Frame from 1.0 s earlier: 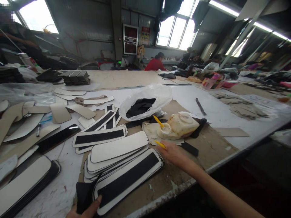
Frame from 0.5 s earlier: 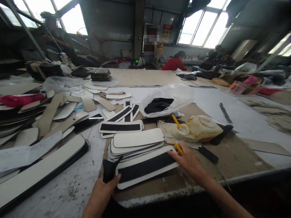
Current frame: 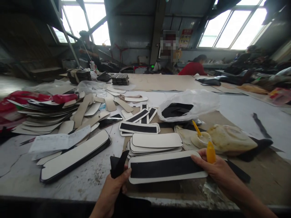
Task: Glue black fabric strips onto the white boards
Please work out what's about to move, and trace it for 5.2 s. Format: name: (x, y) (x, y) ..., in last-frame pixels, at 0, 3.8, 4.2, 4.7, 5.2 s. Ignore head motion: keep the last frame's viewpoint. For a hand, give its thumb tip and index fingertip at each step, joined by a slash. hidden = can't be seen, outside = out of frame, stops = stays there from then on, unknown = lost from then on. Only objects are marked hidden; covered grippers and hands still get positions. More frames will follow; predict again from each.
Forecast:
yellow-handled glue brush: (211, 159) hidden (163, 168) (206, 165) (157, 172)
bunch of black fabric strips: (118, 167) (128, 165) (127, 167) stops
white board with black strip: (167, 167) (137, 128) stops
left hand: (131, 168)/(128, 169) (136, 167)/(131, 183) (135, 169)/(130, 183) stops

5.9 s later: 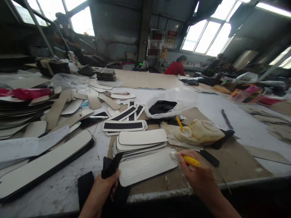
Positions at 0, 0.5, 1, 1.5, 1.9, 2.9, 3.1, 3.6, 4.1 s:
yellow-handled glue brush: (186, 159) (144, 171) (156, 172) (167, 163) (126, 164) (168, 154) (166, 155) stops
bunch of black fabric strips: (110, 167) (104, 184) (123, 189) (114, 177) (109, 169) (114, 167) stops
black fabric strip: hidden hidden (142, 168) (165, 176) (150, 176) (147, 166) (147, 167) (149, 167) (147, 168)
left hand: (121, 168)/(117, 182) (114, 186)/(120, 197) (132, 196)/(137, 203) unknown
right hand: (181, 156)/(179, 156) (131, 178)/(134, 181) (143, 166)/(145, 175) (156, 169)/(162, 174) (129, 172)/(132, 171) (170, 156)/(172, 157) (171, 156)/(170, 157) (171, 155)/(169, 157) (168, 154)/(170, 155)

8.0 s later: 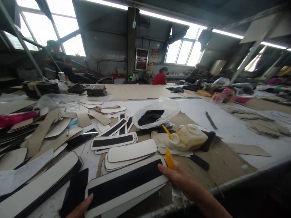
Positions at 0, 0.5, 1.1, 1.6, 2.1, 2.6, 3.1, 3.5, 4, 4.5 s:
yellow-handled glue brush: (170, 163) (170, 164) (150, 137) (167, 139) (143, 183) (163, 175) (166, 177) (127, 188) (135, 196) (163, 177)
bunch of black fabric strips: hidden hidden (75, 155) (77, 167) (100, 198) (100, 198) (99, 198) (82, 206) (104, 214) (103, 205)
white rounded board: (126, 185) (128, 185) (118, 152) (114, 143) stops
black fabric strip: (126, 184) (128, 184) (118, 151) (114, 143) stops
black fabric strip: hidden hidden hidden hidden hidden hidden hidden hidden (121, 191) (158, 193)
right hand: (158, 165)/(162, 173) (159, 165)/(162, 172) (140, 138)/(145, 143) (161, 134)/(157, 143) (137, 177)/(139, 183) (157, 172)/(159, 176) (161, 173)/(161, 176) (115, 195)/(119, 202) (120, 193)/(126, 205) (147, 183)/(152, 190)

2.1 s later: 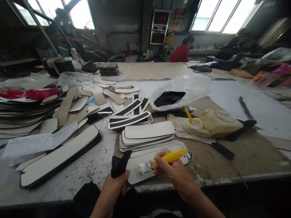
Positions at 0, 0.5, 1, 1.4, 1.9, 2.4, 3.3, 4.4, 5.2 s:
yellow-handled glue brush: (161, 160) (182, 157) (188, 159) (146, 163) (155, 171) (187, 159) (145, 165) (175, 149) (176, 149)
bunch of black fabric strips: (120, 165) (120, 166) (118, 165) (105, 170) (124, 179) (123, 172) (122, 162) stops
black fabric strip: hidden hidden hidden hidden (140, 164) (179, 173) (149, 172) (155, 164) (155, 163)
left hand: (130, 169)/(123, 187) (130, 169)/(122, 187) (129, 167)/(126, 179) (117, 173)/(120, 181) (133, 187)/(140, 192) unknown
right hand: (156, 155)/(157, 160) (176, 153)/(177, 156) (182, 155)/(181, 157) (136, 167)/(138, 173) (140, 166)/(145, 176) (168, 162)/(172, 169) (150, 172)/(152, 169) (173, 153)/(177, 155) (176, 152)/(180, 153)

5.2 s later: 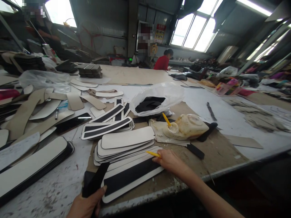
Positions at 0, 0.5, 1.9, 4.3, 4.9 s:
yellow-handled glue brush: (155, 155) (164, 153) (176, 168) (164, 131) (192, 140)
bunch of black fabric strips: (94, 180) (93, 181) (67, 194) (67, 145) hidden
white rounded board: (133, 176) (132, 178) (129, 181) (114, 127) (114, 127)
black fabric strip: (133, 175) (133, 174) (134, 173) (114, 127) (114, 127)
left hand: (105, 183)/(94, 213) (106, 183)/(94, 214) (86, 193)/outside (85, 143)/(79, 153) unknown
right hand: (155, 159)/(159, 159) (163, 153)/(166, 158) (160, 162)/(168, 176) (154, 123)/(150, 132) (184, 134)/(181, 140)

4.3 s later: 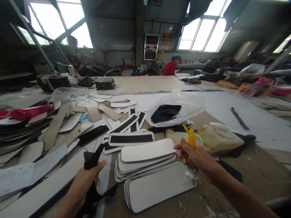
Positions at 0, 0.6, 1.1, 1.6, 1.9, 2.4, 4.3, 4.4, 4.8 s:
yellow-handled glue brush: (192, 148) (231, 161) (205, 137) (232, 156) (170, 189) (182, 184) (173, 195) (163, 198) (129, 193)
bunch of black fabric strips: (92, 159) hidden hidden (118, 199) (119, 198) (118, 201) outside outside (113, 197)
black fabric strip: hidden hidden hidden hidden hidden hidden outside outside (153, 207)
right hand: (179, 138)/(173, 148) (220, 153)/(214, 159) (199, 139)/(199, 141) (212, 154)/(211, 154) (162, 186)/(161, 189) (172, 179)/(173, 181) (163, 212)/(170, 216) (159, 213)/(165, 217) (134, 202)/(138, 200)

